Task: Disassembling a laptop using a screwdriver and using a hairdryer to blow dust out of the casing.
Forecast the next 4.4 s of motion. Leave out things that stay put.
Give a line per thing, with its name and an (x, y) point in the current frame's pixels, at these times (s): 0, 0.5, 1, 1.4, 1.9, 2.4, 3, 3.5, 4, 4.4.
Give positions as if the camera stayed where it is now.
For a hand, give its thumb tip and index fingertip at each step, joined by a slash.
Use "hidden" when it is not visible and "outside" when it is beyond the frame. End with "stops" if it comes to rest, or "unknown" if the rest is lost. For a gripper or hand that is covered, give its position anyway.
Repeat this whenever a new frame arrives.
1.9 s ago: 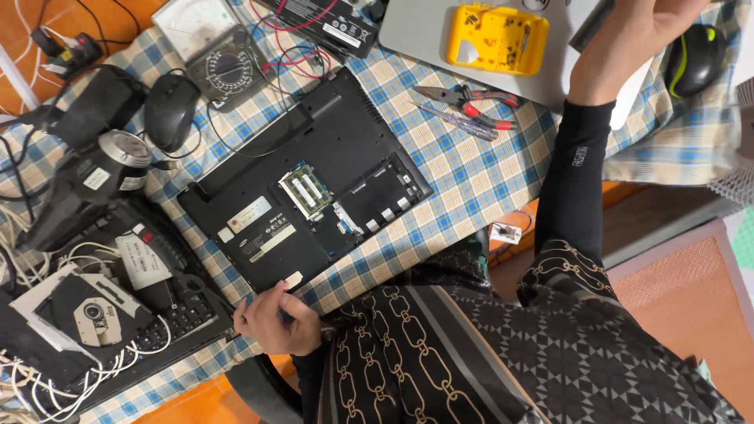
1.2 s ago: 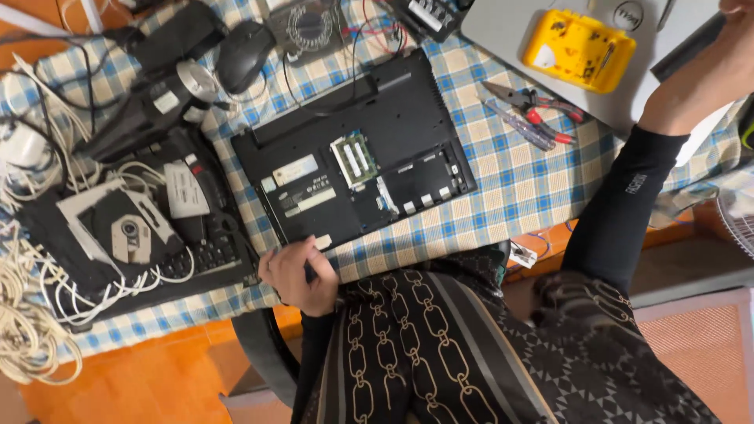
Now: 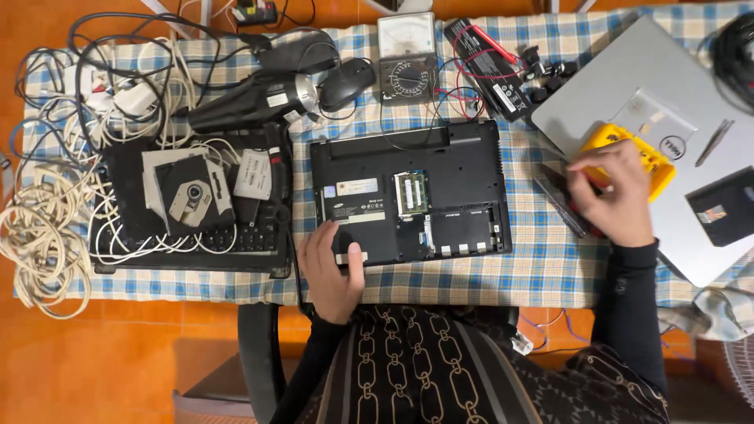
red and yellow screwdriver: (593, 180) (530, 212) (545, 229) stops
left hand: (353, 247)/(333, 226) (352, 250)/(336, 233) (342, 234)/(323, 217) (332, 234)/(319, 218) (331, 234)/(318, 216) (338, 246)/(324, 222) (338, 248)/(327, 232) (344, 258)/(327, 242) (365, 265)/(332, 263) (351, 258)/(330, 255)
right hand: (577, 174)/(577, 171) (529, 211)/(526, 197) (490, 225)/(494, 201) (487, 227)/(493, 201) (486, 228)/(493, 203) (488, 229)/(493, 201) (490, 227)/(494, 198) (492, 226)/(496, 199) (491, 228)/(495, 202) (492, 217)/(493, 193)

